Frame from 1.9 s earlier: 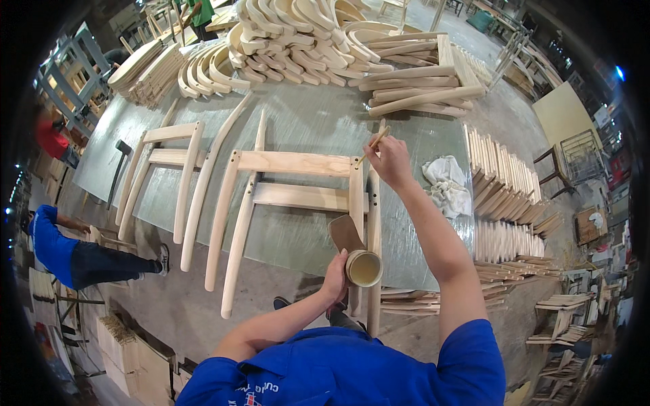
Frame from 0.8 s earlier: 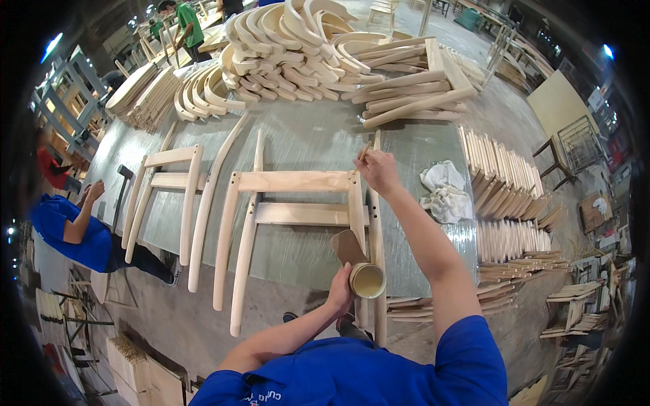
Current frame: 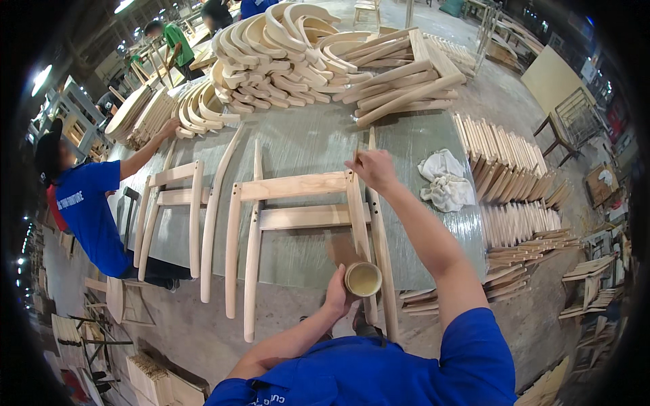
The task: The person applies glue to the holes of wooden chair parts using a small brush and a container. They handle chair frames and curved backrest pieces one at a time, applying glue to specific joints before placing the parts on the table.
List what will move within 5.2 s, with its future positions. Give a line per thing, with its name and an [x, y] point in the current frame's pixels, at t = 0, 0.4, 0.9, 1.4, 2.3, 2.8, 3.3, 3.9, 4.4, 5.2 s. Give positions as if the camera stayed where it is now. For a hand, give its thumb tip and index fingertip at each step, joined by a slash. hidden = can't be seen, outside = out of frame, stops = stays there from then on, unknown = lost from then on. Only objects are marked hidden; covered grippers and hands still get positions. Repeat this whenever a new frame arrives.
thin wooden glue brush: [355, 155] [369, 180] [385, 206] [395, 206] [387, 196] [384, 195] [385, 191] [386, 189] [387, 196] [460, 212]
glue cup with brown flap: [363, 279] [319, 232] [333, 223] [351, 210] [345, 261] [342, 268] [339, 270] [340, 273] [346, 275] [380, 225]
left hand: [343, 266]/[361, 266] [295, 222]/[305, 217] [302, 213]/[313, 204] [325, 202]/[342, 196] [325, 251]/[343, 248] [323, 258]/[342, 255] [319, 261]/[339, 258] [319, 264]/[339, 261] [324, 265]/[344, 263] [353, 215]/[368, 214]
right hand: [350, 165]/[358, 165] [358, 183]/[362, 179] [376, 199]/[377, 202] [403, 198]/[404, 202] [386, 195]/[389, 192] [384, 195]/[388, 192] [383, 191]/[387, 188] [381, 189]/[387, 189] [381, 197]/[385, 198] [460, 217]/[458, 209]

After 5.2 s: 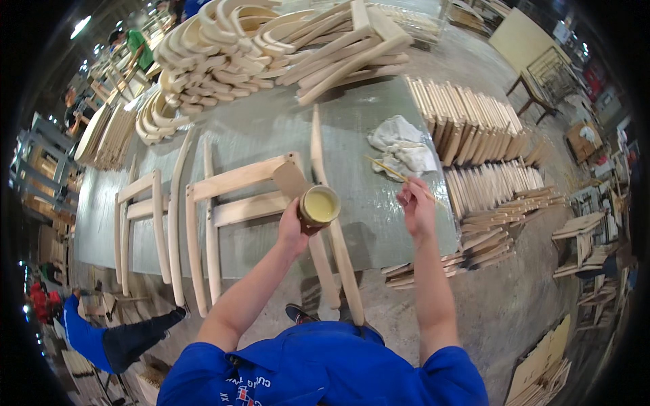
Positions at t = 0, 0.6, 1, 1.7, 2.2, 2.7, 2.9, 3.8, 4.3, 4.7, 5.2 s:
thin wooden glue brush: [404, 180] [447, 225] [428, 212] stops
glue cup with brown flap: [319, 206] [409, 180] [403, 181] stops
wooden chair frame: [254, 205] [254, 205] [254, 205] [234, 211] [182, 222] [174, 226] [177, 225] [177, 227] [174, 222] stops
wooden chair frame: [142, 208] [142, 208] [142, 208] [135, 212] [122, 211] stops
left hand: [296, 199]/[313, 196] [385, 166]/[381, 172] [184, 232]/[178, 232] [173, 258]/[165, 257] [144, 253]/[135, 253] [174, 272]/[164, 267] [239, 296]/[220, 280] [243, 295]/[229, 271] [217, 91]/[213, 80] [224, 22]/[202, 28] [211, 26]/[201, 31]
right hand: [411, 184]/[409, 176] [441, 212]/[436, 210] [386, 220]/[382, 217] [305, 262]/[321, 243] [231, 258]/[245, 248] [232, 265]/[236, 253] [271, 265]/[271, 256] [330, 250]/[328, 248] [344, 240]/[344, 241] [347, 237]/[345, 240] [346, 242]/[346, 243]

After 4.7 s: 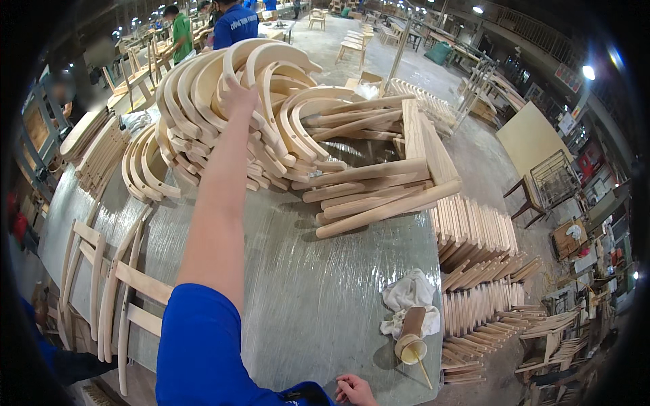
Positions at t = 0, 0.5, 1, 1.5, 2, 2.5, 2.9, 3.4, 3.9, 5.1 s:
curved wooden backrest: [247, 49] [248, 45] [260, 171] [339, 310] [312, 356] [308, 355] [317, 362] [310, 354] [322, 351] [328, 363]
curved wooden backrest: hidden hidden hidden hidden hidden [269, 50] [276, 51] [299, 90] [358, 222] [327, 345]
left hand: [258, 83]/[228, 78] [241, 81]/[225, 83] [241, 231]/[254, 225] [292, 373]/[296, 367] [273, 357]/[276, 351] [266, 94]/[241, 81] [259, 90]/[246, 80] [276, 210]/[277, 192] [332, 376]/[331, 359] [305, 133]/[300, 136]
right hand: [341, 382]/[337, 382] [338, 386]/[337, 384] [334, 318]/[343, 291] [388, 366]/[395, 346] [375, 384]/[377, 366] [371, 385]/[377, 369] [374, 390]/[379, 375] [372, 364]/[382, 345] [410, 361]/[422, 336] [393, 384]/[403, 372]

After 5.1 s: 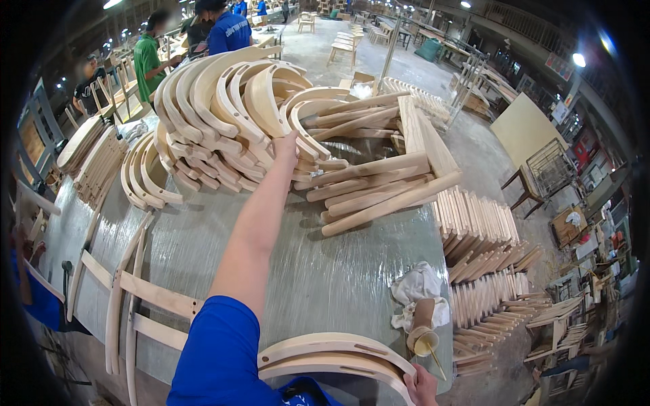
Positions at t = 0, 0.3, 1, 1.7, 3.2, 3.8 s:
thin wooden glue brush: [437, 362] [437, 362] [437, 362] [437, 362] [436, 350] [497, 349]
curved wooden backrest: [335, 342] [337, 343] [357, 343] stops
curved wooden backrest: [264, 79] [250, 70] [425, 143] [366, 320] [369, 328] [369, 328]
left hand: [296, 129]/[292, 133] [284, 107]/[281, 111] [230, 326]/[232, 304] [245, 345]/[246, 339] [405, 299]/[398, 292] [418, 310]/[413, 305]
right hand: [405, 375]/[414, 362] [404, 375]/[414, 361] [536, 283]/[510, 257] [423, 388]/[430, 362] [435, 359]/[434, 356] [496, 351]/[494, 343]

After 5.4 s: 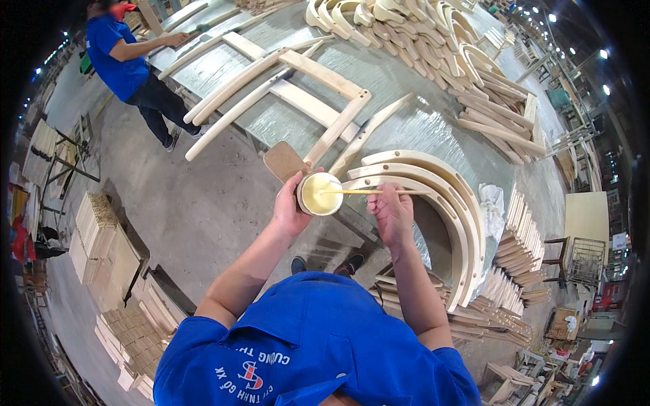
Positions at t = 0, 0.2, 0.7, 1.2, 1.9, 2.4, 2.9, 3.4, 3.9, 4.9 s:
thin wooden glue brush: [376, 192] [383, 190] [436, 147] [414, 139] [416, 137] [409, 154] [403, 169] [422, 155] [401, 147] [389, 168]
glue cup with brown flap: [320, 194] [338, 181] [348, 182] [334, 196] [346, 190] [363, 173] [373, 160] [338, 178] [323, 186] [335, 185]
left hand: [299, 174]/[311, 164] [313, 164]/[324, 155] [319, 172]/[330, 164] [308, 186]/[320, 179] [320, 177]/[333, 171] [330, 155]/[341, 147] [337, 145]/[347, 136] [308, 168]/[321, 162] [296, 178]/[310, 171] [304, 168]/[319, 160]
right hand: [387, 185]/[379, 188] [390, 187]/[388, 188] [432, 142]/[436, 150] [410, 135]/[415, 139] [411, 138]/[416, 140] [401, 153]/[400, 159] [406, 164]/[405, 169] [413, 152]/[419, 159] [396, 147]/[399, 151] [390, 165]/[390, 166]

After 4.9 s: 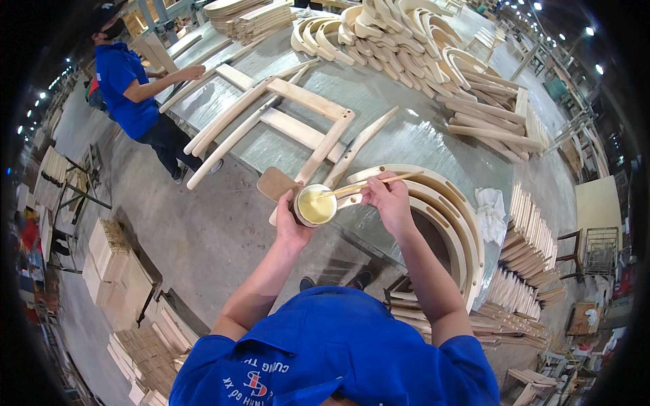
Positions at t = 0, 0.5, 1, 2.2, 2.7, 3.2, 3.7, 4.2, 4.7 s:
thin wooden glue brush: [368, 184] [368, 191] [377, 187] [410, 212] [465, 252] [485, 259] [509, 258] [495, 244] [501, 247]
glue cup with brown flap: [315, 205] [328, 192] [304, 218] [360, 224] [424, 242] [448, 247] [414, 260] [395, 265] [412, 265]
left hand: [290, 192]/[304, 182] [302, 181]/[315, 172] [281, 208]/[297, 202] [336, 206]/[352, 198] [406, 226]/[420, 219] [436, 231]/[446, 226] [403, 246]/[415, 241] [386, 256]/[395, 248] [401, 254]/[413, 248]
right hand: [369, 181]/[370, 182] [382, 185]/[377, 192] [369, 186]/[377, 190] [410, 208]/[411, 213] [468, 248]/[466, 250] [490, 254]/[487, 259] [507, 255]/[509, 260] [492, 247]/[494, 248] [499, 247]/[500, 248]

